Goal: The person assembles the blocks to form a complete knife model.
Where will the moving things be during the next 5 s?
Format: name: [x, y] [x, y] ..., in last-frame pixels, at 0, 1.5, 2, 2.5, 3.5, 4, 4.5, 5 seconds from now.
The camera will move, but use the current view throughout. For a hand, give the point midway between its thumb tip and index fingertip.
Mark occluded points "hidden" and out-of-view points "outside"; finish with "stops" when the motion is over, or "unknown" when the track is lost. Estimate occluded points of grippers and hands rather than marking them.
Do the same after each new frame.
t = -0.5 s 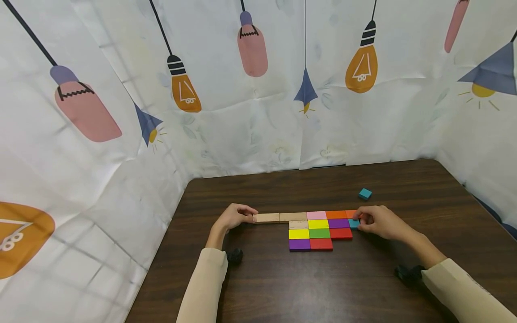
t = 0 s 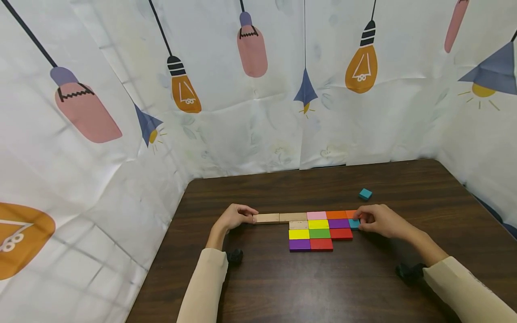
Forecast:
small teal square block: [365, 194] [365, 194] [366, 194] [369, 195] [360, 234] [356, 239] [359, 243] [357, 244]
right hand: [353, 224] [358, 195] [359, 195] [362, 197] [352, 237] [348, 245] [351, 248] [354, 248]

